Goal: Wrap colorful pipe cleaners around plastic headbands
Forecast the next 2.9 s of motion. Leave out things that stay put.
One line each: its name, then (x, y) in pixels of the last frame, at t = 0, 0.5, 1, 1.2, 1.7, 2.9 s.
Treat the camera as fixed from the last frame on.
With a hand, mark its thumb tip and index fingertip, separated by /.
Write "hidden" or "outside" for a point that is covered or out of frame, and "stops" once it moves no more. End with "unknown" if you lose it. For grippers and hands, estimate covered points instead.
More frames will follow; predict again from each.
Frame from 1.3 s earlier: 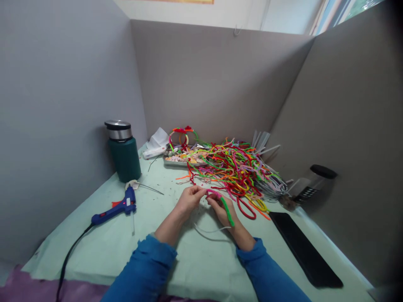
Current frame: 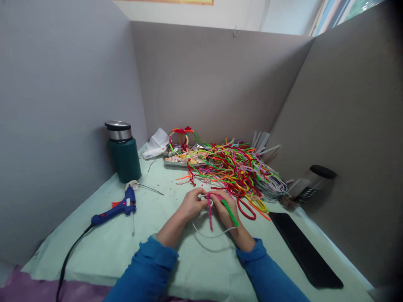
white plastic headband with green wrapping: (224, 202) (225, 202) (223, 203) (223, 201) (224, 201) (218, 189)
pink pipe cleaner: (208, 200) (205, 196) (206, 196) (206, 196) (204, 194) (206, 190)
left hand: (210, 202)/(208, 198) (211, 195)/(210, 200) (210, 192)/(206, 203) (210, 192)/(207, 202) (207, 190)/(206, 197) (207, 189)/(207, 194)

